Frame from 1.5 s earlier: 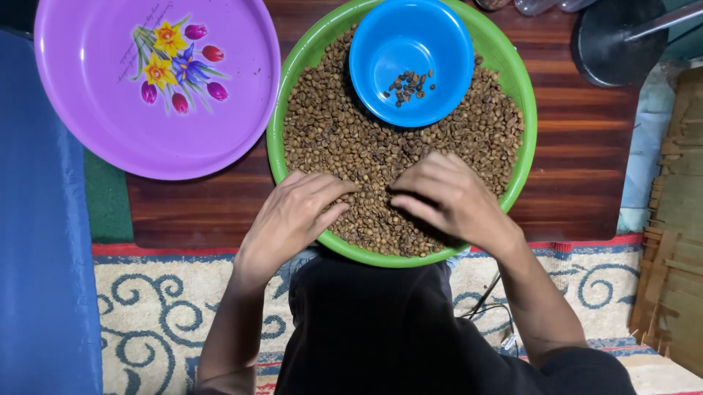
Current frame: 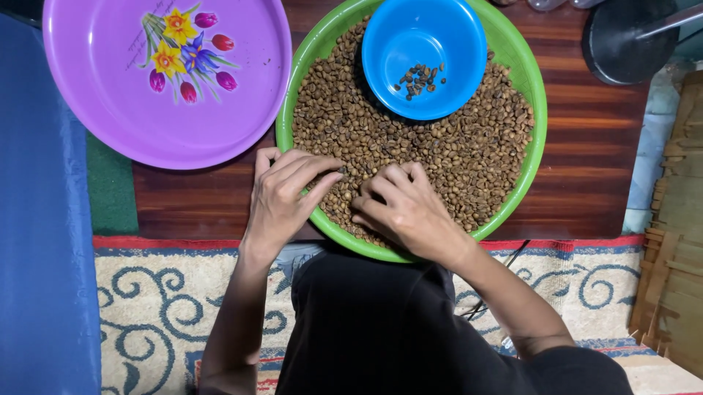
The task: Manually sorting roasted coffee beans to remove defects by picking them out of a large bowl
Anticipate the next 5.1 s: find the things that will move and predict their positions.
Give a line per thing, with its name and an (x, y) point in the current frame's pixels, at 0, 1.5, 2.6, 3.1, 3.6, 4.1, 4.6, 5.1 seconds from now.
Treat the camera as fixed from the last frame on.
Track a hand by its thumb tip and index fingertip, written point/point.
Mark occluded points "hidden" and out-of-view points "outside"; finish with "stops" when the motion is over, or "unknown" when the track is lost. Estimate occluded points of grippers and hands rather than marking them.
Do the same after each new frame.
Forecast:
dark coffee bean: (343, 170) (333, 178) (329, 179) (335, 174) (370, 170) (410, 149) (424, 81) hidden
brown coffee bean: hidden hidden hidden (357, 194) (424, 172) (440, 156) (461, 135) (471, 130)
left hand: (341, 174)/(343, 165) (330, 182)/(332, 177) (326, 180)/(328, 177) (333, 177)/(333, 172) (366, 175)/(366, 173) (406, 152)/(407, 147) (423, 87)/(423, 82) (386, 59)/(388, 77)
right hand: (356, 214)/(360, 206) (346, 210)/(342, 214) (347, 208)/(346, 211) (360, 201)/(357, 192) (419, 174)/(420, 164) (440, 159)/(439, 153) (462, 137)/(460, 133) (471, 132)/(473, 132)

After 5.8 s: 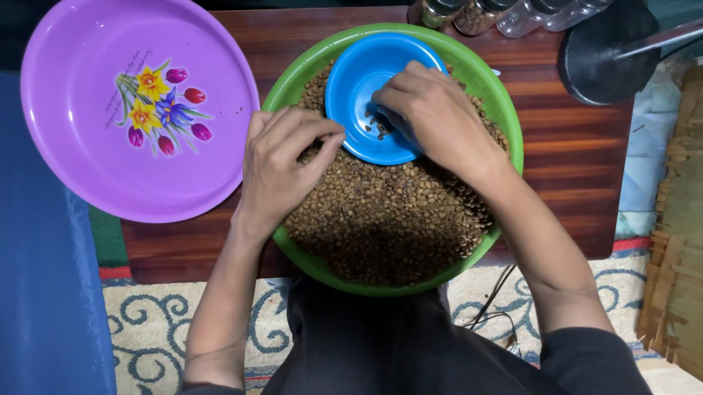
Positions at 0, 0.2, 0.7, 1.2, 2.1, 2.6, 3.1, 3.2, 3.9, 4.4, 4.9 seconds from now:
brown coffee bean: hidden hidden hidden hidden hidden hidden (462, 135) (459, 137) (365, 116) hidden hidden
left hand: (342, 135)/(340, 133) (331, 154)/(331, 154) (333, 181)/(332, 176) (361, 191)/(361, 184) (361, 187)/(361, 183) (370, 183)/(364, 179) (354, 185)/(360, 181) (349, 185)/(354, 183) (318, 193)/(321, 181) (315, 203)/(312, 195) (320, 206)/(319, 193)
right hand: (382, 113)/(374, 102) (380, 99)/(384, 105) (387, 107)/(388, 94) (457, 153)/(456, 145) (455, 96)/(457, 79) (458, 99)/(466, 89) (464, 135)/(474, 112) (458, 138)/(469, 124) (370, 121)/(364, 117) (379, 127)/(377, 123) (374, 201)/(369, 191)

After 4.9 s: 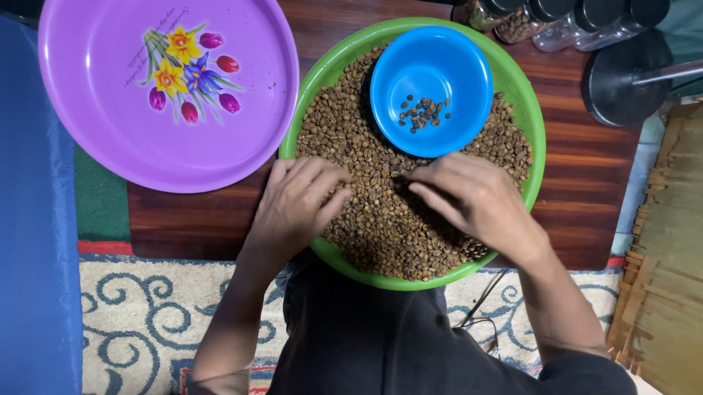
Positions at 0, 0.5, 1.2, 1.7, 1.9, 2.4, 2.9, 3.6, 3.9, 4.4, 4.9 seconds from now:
brown coffee bean: hidden hidden hidden hidden hidden hidden hidden (417, 195) (416, 198) (420, 196) (445, 124)
brown coffee bean: hidden hidden hidden hidden hidden hidden hidden hidden hidden (381, 203) (391, 189)
left hand: (352, 191)/(352, 178) (354, 211)/(352, 201) (358, 213)/(352, 205) (354, 210)/(349, 207) (353, 208)/(349, 203) (352, 206)/(343, 208) (352, 213)/(345, 209) (351, 212)/(351, 203) (362, 214)/(361, 207) (377, 213)/(382, 199) (384, 192)/(394, 182)
right hand: (412, 190)/(407, 180) (393, 199)/(402, 199) (391, 195)/(399, 195) (389, 194)/(402, 200) (389, 195)/(404, 203) (388, 193)/(406, 203) (406, 198)/(408, 194) (420, 198)/(418, 194) (421, 199)/(417, 197) (422, 199)/(422, 192) (449, 129)/(448, 122)

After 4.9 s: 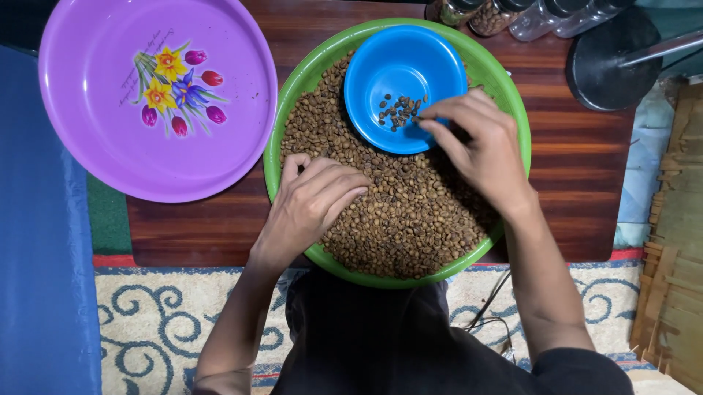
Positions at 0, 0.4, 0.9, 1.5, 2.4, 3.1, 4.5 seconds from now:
brown coffee bean: (369, 187) (359, 175) (362, 168) hidden hidden hidden hidden
left hand: (362, 191)/(371, 180) (359, 179)/(356, 172) (358, 172)/(361, 163) (374, 99)/(370, 108) (419, 174)/(429, 176) (434, 181)/(431, 181) (368, 95)/(374, 95)
right hand: (421, 124)/(421, 118) (384, 95)/(381, 97) (404, 95)/(397, 80) (476, 146)/(475, 132) (455, 188)/(452, 177) (466, 184)/(469, 176) (460, 173)/(462, 166)

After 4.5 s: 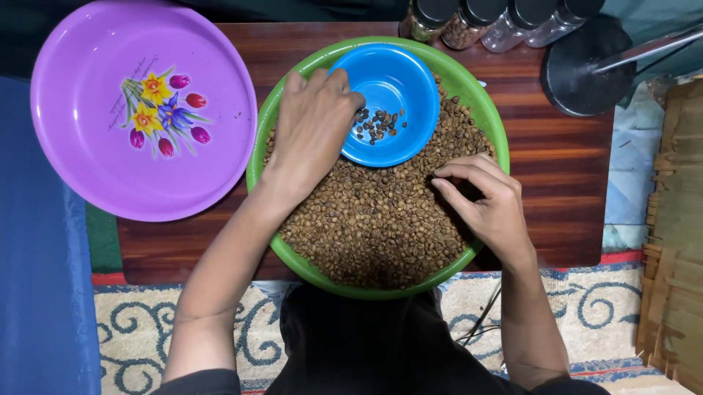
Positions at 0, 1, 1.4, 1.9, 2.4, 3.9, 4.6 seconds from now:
brown coffee bean: (433, 177) (409, 138) (372, 111) hidden hidden hidden hidden
left hand: (344, 110)/(350, 110) (340, 154)/(340, 147) (313, 197)/(316, 187) (299, 205)/(301, 196) (302, 197)/(302, 178) (306, 173)/(308, 161) (322, 179)/(329, 167)
right hand: (435, 182)/(437, 176) (413, 141)/(412, 137) (384, 119)/(375, 111) (373, 107)/(371, 110) (379, 187)/(372, 180) (401, 203)/(400, 196) (404, 199)/(402, 192)

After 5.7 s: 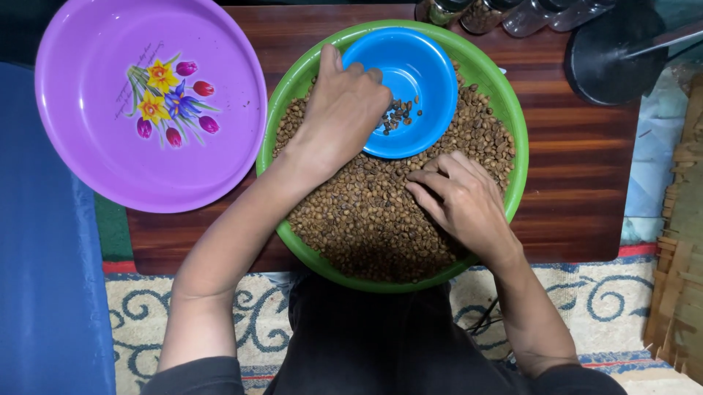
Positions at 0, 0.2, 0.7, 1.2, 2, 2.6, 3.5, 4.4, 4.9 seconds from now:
brown coffee bean: hidden hidden hidden hidden (429, 177) (379, 104) hidden hidden hidden
brown coffee bean: hidden hidden hidden hidden (381, 182) (363, 176) (367, 113) hidden hidden
left hand: (368, 106)/(363, 123) (397, 129)/(391, 112) (371, 184)/(366, 183) (364, 182)/(370, 179) (377, 183)/(378, 182) (358, 181)/(358, 174) (366, 117)/(366, 113) (377, 104)/(370, 127) (362, 193)/(358, 195)
right hand: (407, 187)/(412, 177) (409, 185)/(414, 177) (409, 189)/(414, 179) (418, 188)/(419, 183) (428, 185)/(433, 175) (386, 111)/(381, 98) (434, 111)/(430, 101) (388, 212)/(379, 197) (388, 211)/(389, 205)

